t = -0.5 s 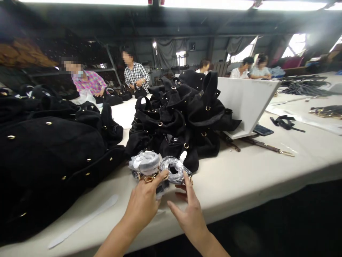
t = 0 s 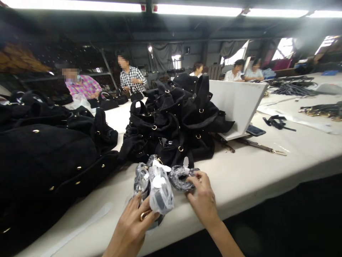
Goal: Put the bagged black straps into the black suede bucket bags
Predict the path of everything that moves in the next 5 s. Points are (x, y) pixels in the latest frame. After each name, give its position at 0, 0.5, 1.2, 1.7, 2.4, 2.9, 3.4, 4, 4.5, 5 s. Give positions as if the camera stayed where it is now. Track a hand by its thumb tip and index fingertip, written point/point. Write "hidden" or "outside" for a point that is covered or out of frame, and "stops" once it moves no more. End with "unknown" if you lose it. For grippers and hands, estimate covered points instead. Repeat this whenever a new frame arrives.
bundle of bagged black straps: (158, 187) (165, 177) (160, 188) (157, 178) (156, 185) (162, 178) (162, 176) (160, 180) (157, 181) (150, 187)
black suede bucket bag: hidden hidden hidden hidden (70, 182) (69, 158) (57, 144) (76, 200) (75, 211) (85, 231)
left hand: (134, 219)/(158, 208) (166, 193)/(175, 189) (148, 224)/(144, 206) (138, 210)/(141, 180) (88, 176)/(90, 165) (52, 154)/(35, 155) (16, 143)/outside (24, 232)/(5, 243) outside outside
right hand: (191, 189)/(188, 181) (201, 178)/(207, 176) (158, 206)/(161, 203) (152, 187)/(152, 184) (161, 200)/(155, 200) (167, 192)/(161, 191) (165, 191)/(160, 192) (160, 191)/(157, 193) (160, 192)/(156, 195) (134, 174)/(139, 172)

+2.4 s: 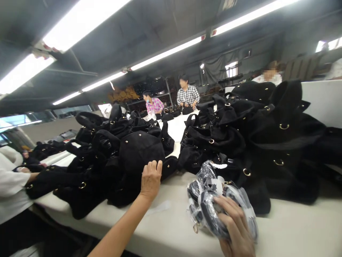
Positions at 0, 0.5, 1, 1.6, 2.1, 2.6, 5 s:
bundle of bagged black straps: (218, 203) (224, 198) (225, 197) (221, 200) (219, 201) (212, 204) (212, 204)
black suede bucket bag: (150, 171) (151, 155) (147, 144) (151, 186) (151, 194) (157, 213) outside
coiled black strap in plastic: hidden hidden hidden hidden hidden (209, 187) outside
left hand: (158, 171)/(160, 163) (145, 150)/(139, 148) (135, 140)/(127, 141) (131, 193)/(124, 195) (126, 210)/(120, 215) (139, 249)/(147, 254) outside
right hand: (224, 225)/(216, 221) (231, 219)/(223, 214) (227, 216)/(222, 214) (221, 213)/(218, 215) (221, 214)/(217, 215) (200, 183)/(202, 183) outside

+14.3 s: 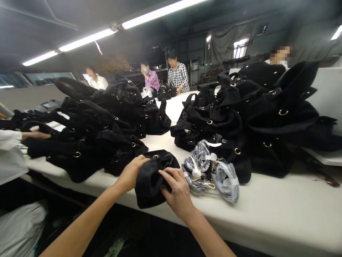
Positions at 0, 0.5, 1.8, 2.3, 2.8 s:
black suede bucket bag: (156, 178) (157, 175) (159, 177) (171, 173) (171, 176)
left hand: (148, 171)/(152, 168) (147, 158)/(147, 158) (160, 186)/(159, 173) (160, 181)/(155, 169) (155, 181)/(153, 163)
right hand: (166, 182)/(159, 170) (169, 204)/(164, 218) unknown

